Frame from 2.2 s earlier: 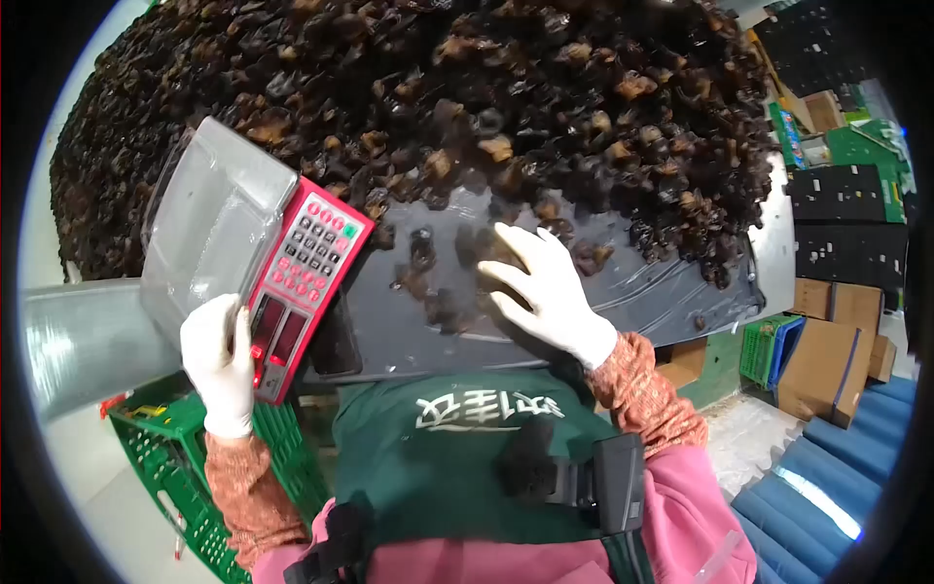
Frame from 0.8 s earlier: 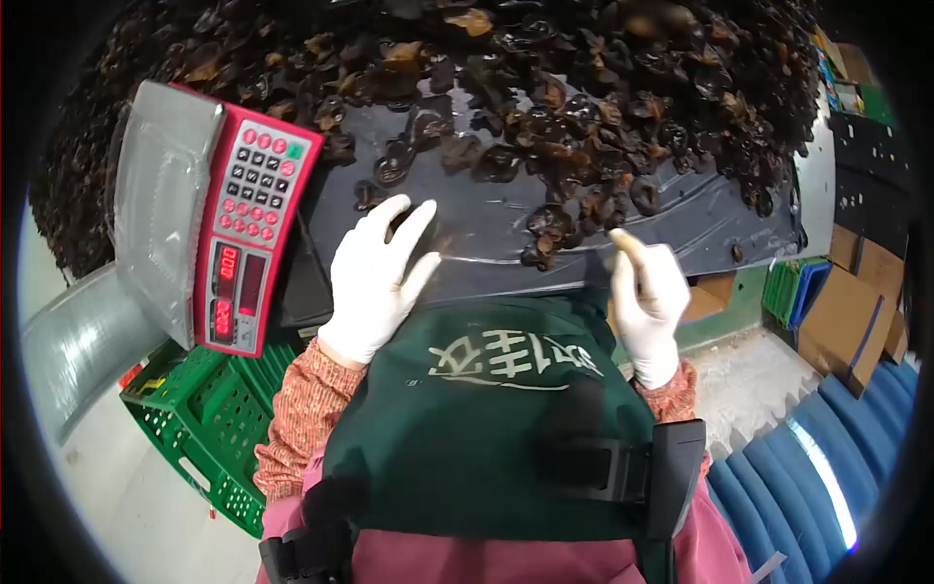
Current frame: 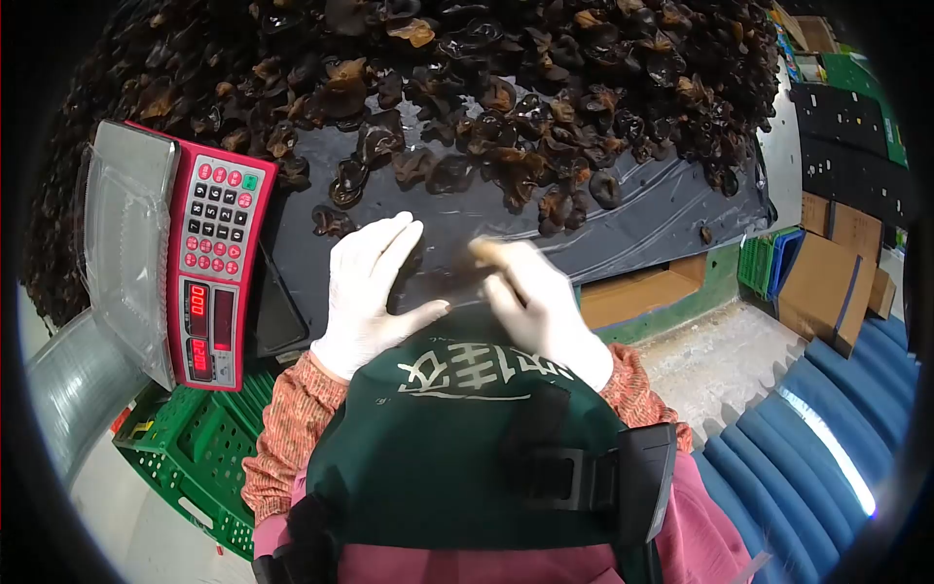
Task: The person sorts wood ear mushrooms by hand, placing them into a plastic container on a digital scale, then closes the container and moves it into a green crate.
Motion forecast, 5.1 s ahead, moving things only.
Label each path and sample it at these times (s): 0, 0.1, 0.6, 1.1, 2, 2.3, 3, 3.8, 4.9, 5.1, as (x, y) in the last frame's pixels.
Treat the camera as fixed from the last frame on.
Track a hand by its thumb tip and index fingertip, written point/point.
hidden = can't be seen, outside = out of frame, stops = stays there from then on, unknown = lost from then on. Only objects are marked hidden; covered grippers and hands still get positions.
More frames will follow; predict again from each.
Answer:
left hand: (434, 303)/(419, 224) (433, 307)/(421, 232) (329, 270)/(319, 233) (349, 238)/(348, 225) (334, 212)/(335, 178) (382, 226)/(389, 203) (340, 232)/(345, 187) (350, 246)/(331, 197) (334, 249)/(325, 199) (316, 263)/(323, 198)
right hand: (493, 279)/(481, 246) (487, 265)/(480, 238) (482, 256)/(471, 230) (422, 215)/(420, 184) (436, 226)/(421, 189) (474, 179)/(479, 171) (467, 189)/(460, 158) (530, 304)/(499, 268) (502, 251)/(510, 209) (531, 201)/(550, 149)

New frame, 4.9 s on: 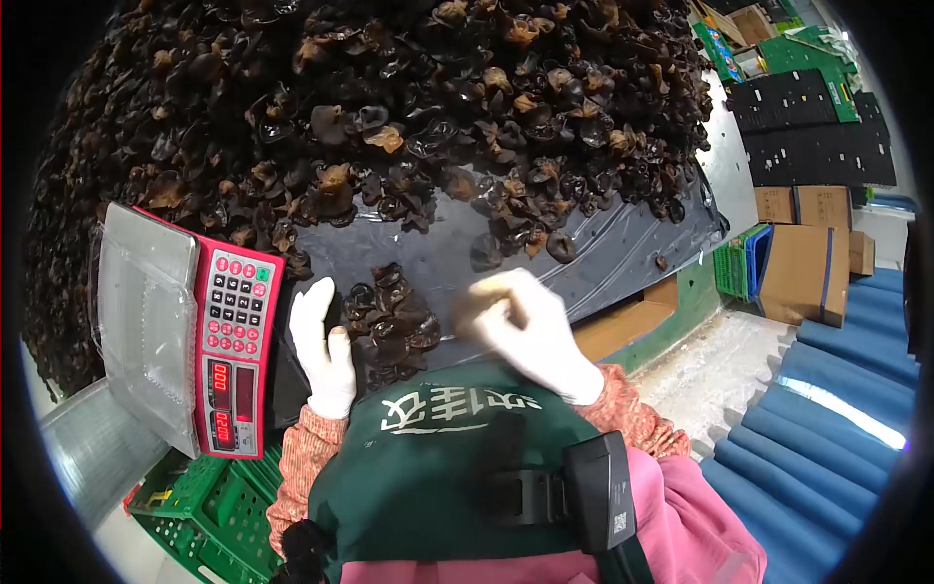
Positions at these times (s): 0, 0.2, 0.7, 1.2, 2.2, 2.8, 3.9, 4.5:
right hand: (480, 314)/(481, 279) (497, 270)/(506, 226) (493, 269)/(499, 238) (491, 207)/(493, 193) (416, 234)/(412, 205) (397, 241)/(386, 239) (360, 242)/(347, 221) (530, 273)/(532, 256)

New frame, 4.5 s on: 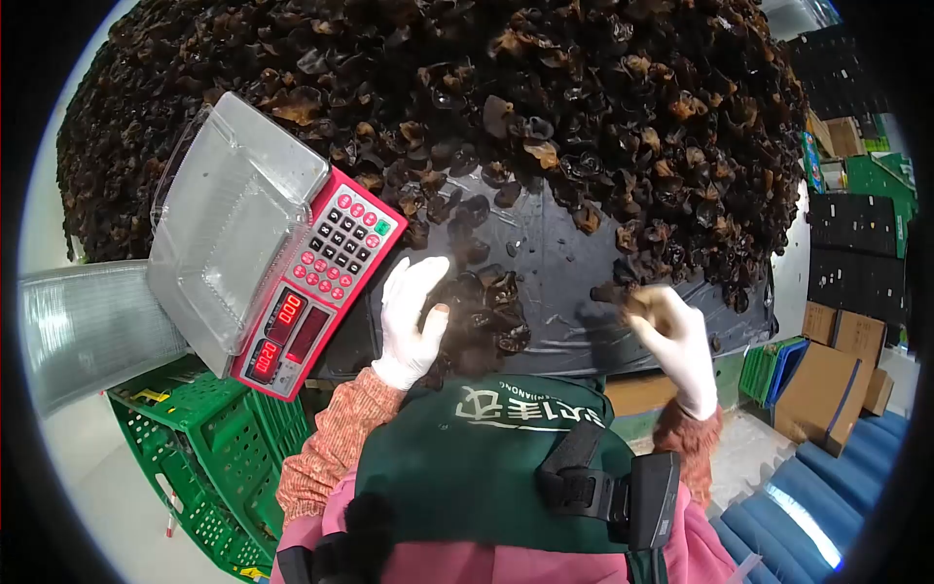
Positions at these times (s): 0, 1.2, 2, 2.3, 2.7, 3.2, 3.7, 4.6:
handful of wood ear mushrooms: (482, 318) (482, 318) (461, 304) (408, 288) (212, 236) (224, 259) stops
left hand: (445, 306)/(444, 267) (418, 314)/(410, 251) (478, 341)/(450, 256) (409, 339)/(372, 235) (231, 280)/(168, 215) (224, 320)/(203, 303) (250, 343)/(236, 330) (202, 330)/(186, 300)
right hand: (631, 317)/(636, 303) (652, 358)/(659, 314) (476, 315)/(463, 258) (429, 301)/(384, 230) (236, 234)/(225, 182) (309, 201)/(308, 165) outside (639, 304)/(624, 268)

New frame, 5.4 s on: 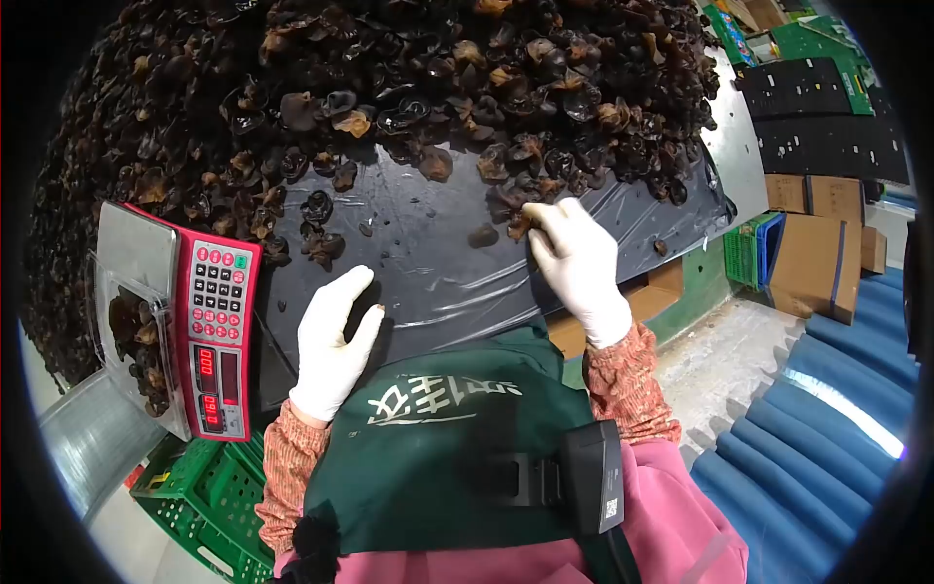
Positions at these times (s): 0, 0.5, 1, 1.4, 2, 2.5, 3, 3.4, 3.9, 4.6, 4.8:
small bunch of dark wood ear mushrooms: hidden hidden hidden hidden (546, 218) (379, 245) (135, 358) (132, 342) (132, 342) (125, 344) (145, 289)
brown wood ear mushroom piece: (483, 235) (483, 235) (501, 236) (505, 236) (491, 228) hidden hidden hidden hidden hidden hidden
left hand: (374, 313)/(368, 276) (427, 278)/(433, 235) (490, 267)/(491, 218) (496, 255)/(496, 216) (494, 250)/(498, 220) (363, 270)/(362, 233) (137, 365)/(116, 362) (122, 416)/(105, 407) (165, 461)/(155, 451) (177, 447)/(176, 437) (176, 455)/(172, 444)
right hand: (539, 229)/(534, 210) (604, 278)/(611, 245) (529, 237)/(530, 221) (549, 188)/(545, 167) (557, 209)/(525, 193) (401, 255)/(379, 206) (428, 249)/(407, 218) (420, 241)/(399, 211) (242, 263)/(216, 239) (125, 345)/(108, 335) (137, 297)/(127, 286)

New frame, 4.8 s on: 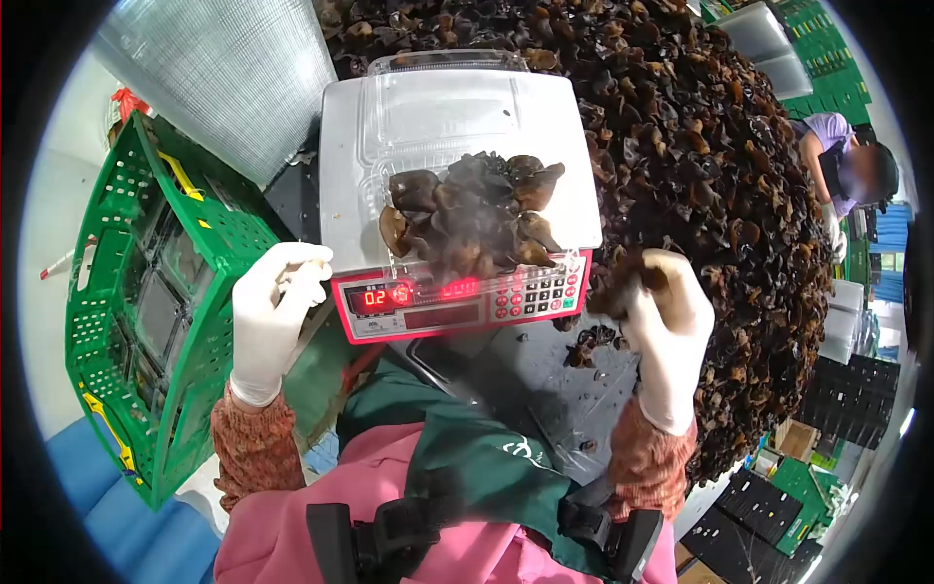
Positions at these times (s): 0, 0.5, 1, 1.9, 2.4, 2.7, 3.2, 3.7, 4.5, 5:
left hand: (309, 267)/(324, 255) (462, 174)/(462, 152) (477, 166)/(471, 151) (603, 442)/(608, 440) (577, 390)/(577, 385) (556, 379)/(559, 369) (557, 378)/(563, 371) (584, 385)/(604, 372) (569, 380)/(596, 370) (569, 384)/(596, 373)
right hand: (629, 285)/(630, 263) (599, 535)/(606, 534) (579, 529)/(585, 528) (593, 459)/(618, 435) (612, 509)/(640, 507) (570, 420)/(614, 395) (612, 459)/(623, 457) (616, 456)/(624, 446) (619, 527)/(627, 531) (712, 430)/(736, 434)

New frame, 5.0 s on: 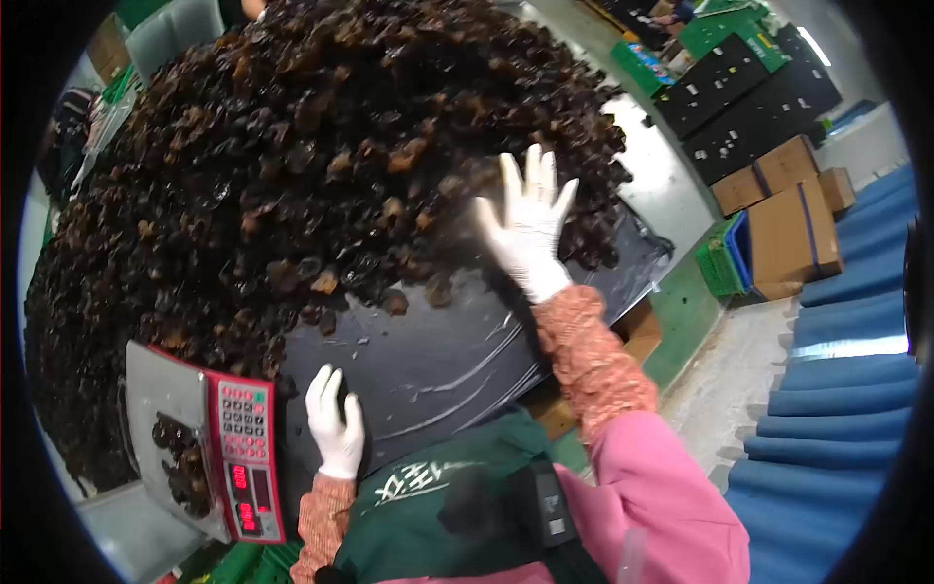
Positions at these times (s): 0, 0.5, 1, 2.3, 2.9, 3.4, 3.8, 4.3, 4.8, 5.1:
brown wood ear mushroom piece: hidden hidden hidden hidden (336, 360) (339, 370) (332, 378) (371, 383) (400, 404) (389, 408)
dark wood ear mushroom piece: hidden hidden hidden hidden (363, 361) (363, 361) (413, 379) (403, 401) (410, 399) hidden
left hand: (346, 401)/(335, 375) (344, 400)/(333, 374) (344, 399)/(331, 372) (343, 407)/(325, 376) (320, 406)/(295, 380) (339, 372)/(332, 358) (338, 387)/(326, 367) (374, 386)/(379, 377) (402, 407)/(403, 394) (406, 415)/(405, 394)
right hand: (482, 203)/(503, 161) (393, 287)/(386, 261) (372, 307)/(366, 260) (414, 391)/(385, 368) (511, 302)/(509, 271) (402, 363)/(391, 352) (427, 374)/(421, 368) (417, 411)/(413, 401) (412, 386)/(417, 378) (506, 363)/(510, 355)

